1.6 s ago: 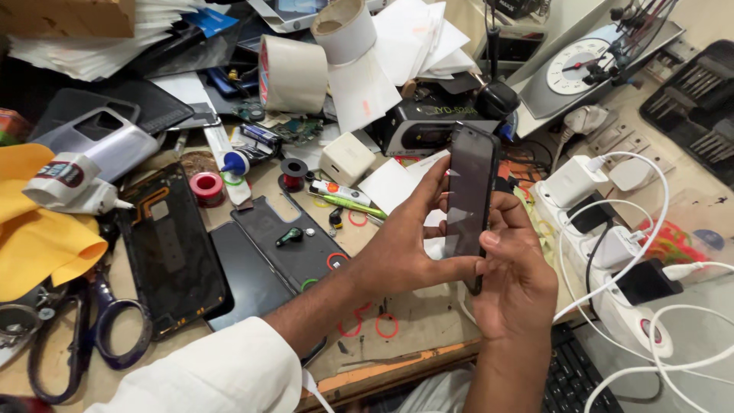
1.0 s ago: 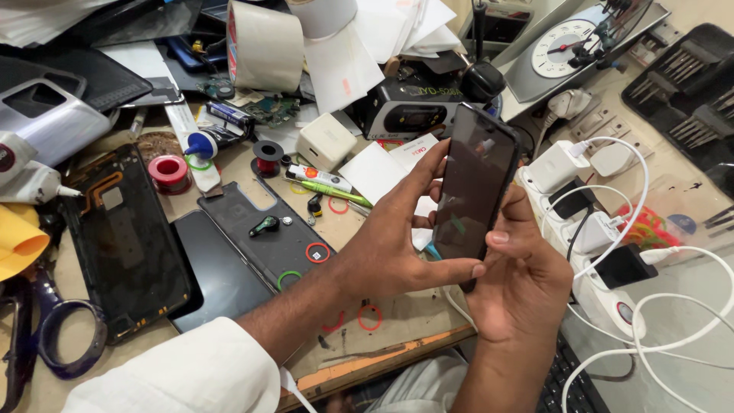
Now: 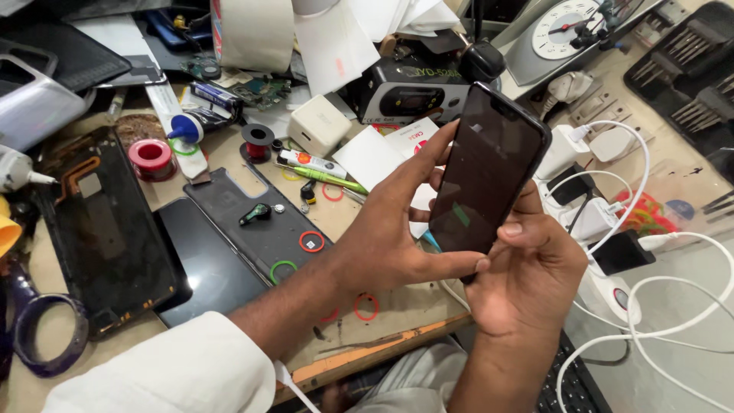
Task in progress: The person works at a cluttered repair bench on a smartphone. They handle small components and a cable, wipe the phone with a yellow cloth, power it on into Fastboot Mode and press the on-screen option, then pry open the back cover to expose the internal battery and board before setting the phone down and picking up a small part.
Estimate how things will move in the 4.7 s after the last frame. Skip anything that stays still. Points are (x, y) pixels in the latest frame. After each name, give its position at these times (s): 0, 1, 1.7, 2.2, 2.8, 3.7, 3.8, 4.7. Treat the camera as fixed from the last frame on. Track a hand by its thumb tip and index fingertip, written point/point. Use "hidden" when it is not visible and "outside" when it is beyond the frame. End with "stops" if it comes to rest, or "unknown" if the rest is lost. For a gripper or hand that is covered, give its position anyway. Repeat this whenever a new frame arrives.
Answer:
black smartphone with back cover removed: (486, 176) (465, 169) (476, 173) (479, 174) (483, 173) stops
left hand: (477, 268)/(454, 119) (474, 249)/(439, 117) (479, 258)/(444, 117) (481, 259)/(445, 116) stops
right hand: (518, 233)/(495, 162) (496, 204)/(497, 190) (504, 217)/(507, 204) (506, 215)/(512, 201) (510, 217)/(512, 204) (511, 217)/(518, 202) stops

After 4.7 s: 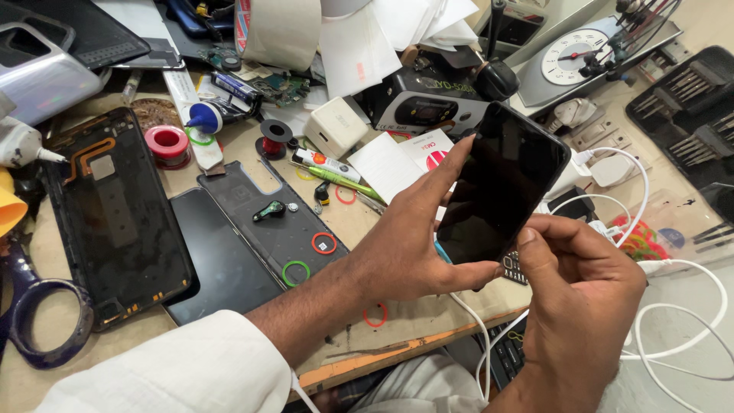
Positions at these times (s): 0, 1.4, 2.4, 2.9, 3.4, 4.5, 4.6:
left hand: (493, 270)/(470, 128) (488, 274)/(468, 128) (493, 275)/(470, 139) (495, 278)/(471, 138) (497, 277)/(482, 138) stops
right hand: (524, 234)/(530, 220) (513, 236)/(515, 224) (534, 221)/(529, 207) (532, 220)/(539, 206) (540, 228)/(550, 210) stops

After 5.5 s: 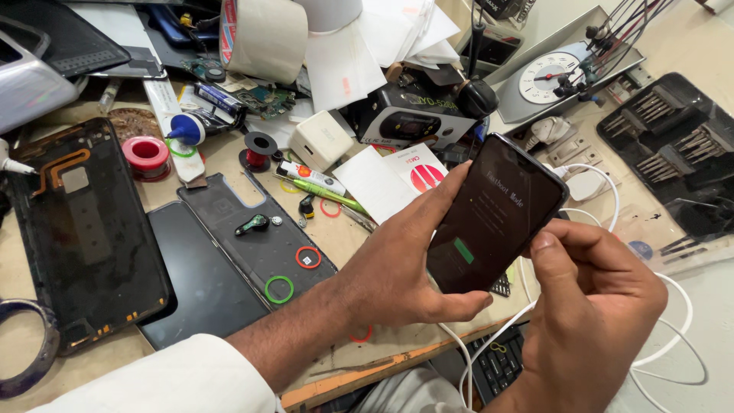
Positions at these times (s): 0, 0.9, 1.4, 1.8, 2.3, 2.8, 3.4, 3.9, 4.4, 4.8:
black smartphone with back cover removed: (494, 219) (499, 223) (499, 221) (480, 232) (468, 257) (469, 260) (475, 268) (477, 264) (484, 267) (485, 258)
left hand: (482, 304)/(468, 160) (485, 310)/(468, 159) (483, 309)/(467, 158) (461, 307)/(479, 179) (431, 326)/(497, 224) (434, 326)/(496, 226) (446, 328)/(495, 222) (454, 328)/(493, 217) (451, 343)/(489, 224) (459, 330)/(487, 217)
right hand: (541, 241)/(544, 231) (546, 248)/(552, 237) (545, 245)/(550, 234) (509, 243)/(505, 225) (492, 265)/(480, 253) (492, 270)/(484, 255) (504, 275)/(494, 269) (512, 271)/(499, 252) (492, 296)/(493, 284) (504, 289)/(515, 272)

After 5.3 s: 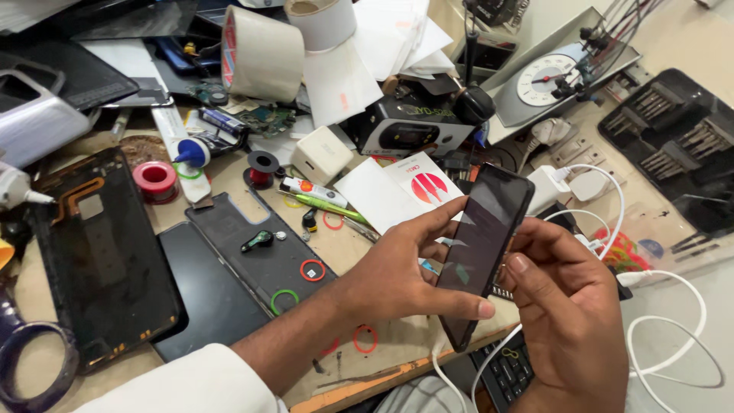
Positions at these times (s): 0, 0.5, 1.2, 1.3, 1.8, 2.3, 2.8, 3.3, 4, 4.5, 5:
black smartphone with back cover removed: (482, 250) (481, 244) (474, 240) (476, 241) (483, 239) (430, 195) (448, 213) (452, 207) (448, 215) (446, 220) (459, 223)
left hand: (480, 312)/(467, 200) (488, 305)/(466, 197) (488, 300)/(451, 184) (490, 303)/(457, 184) (496, 308)/(470, 182) (458, 218)/(428, 174) (418, 215)/(429, 163) (433, 231)/(425, 154) (471, 254)/(437, 158) (420, 209)/(434, 180) (423, 209)/(423, 178)
right hand: (518, 260)/(514, 226) (523, 247)/(520, 230) (509, 259)/(505, 249) (509, 259)/(507, 248) (513, 260)/(511, 249) (461, 265)/(459, 218) (441, 246)/(445, 208) (457, 248)/(452, 207) (472, 282)/(453, 220) (436, 274)/(482, 202) (448, 276)/(497, 211)

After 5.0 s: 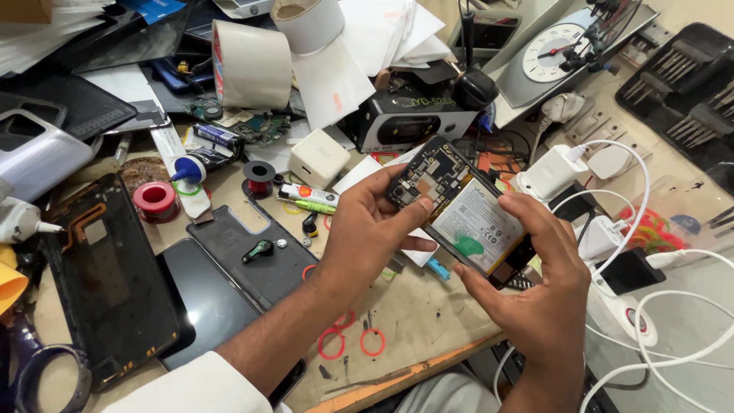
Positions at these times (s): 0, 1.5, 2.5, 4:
black smartphone with back cover removed: (467, 213) (475, 210) (489, 199) (466, 203)
left hand: (428, 202)/(427, 169) (429, 203)/(439, 173) (445, 236)/(449, 184) (430, 207)/(426, 179)
right hand: (460, 269)/(505, 198) (465, 267)/(517, 200) (472, 264)/(537, 204) (455, 261)/(503, 202)

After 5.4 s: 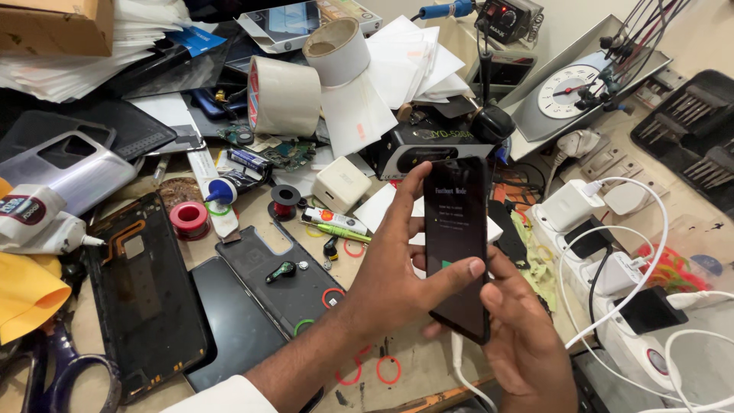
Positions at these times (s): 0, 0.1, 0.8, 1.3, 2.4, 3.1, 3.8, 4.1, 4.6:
black smartphone with back cover removed: (456, 244) (458, 244) (461, 239) (479, 248) (495, 254) (501, 254) (510, 257) stops
left hand: (476, 266)/(425, 164) (475, 267)/(424, 159) (481, 277)/(437, 177) (499, 309)/(452, 178) (512, 324)/(465, 180) (517, 328)/(467, 179) (522, 334)/(472, 184) stops
right hand: (492, 290)/(466, 247) (496, 287)/(464, 245) (487, 294)/(471, 243) (527, 284)/(522, 266) (531, 288)/(531, 275) (535, 293)/(536, 276) (544, 301)/(547, 288) stops

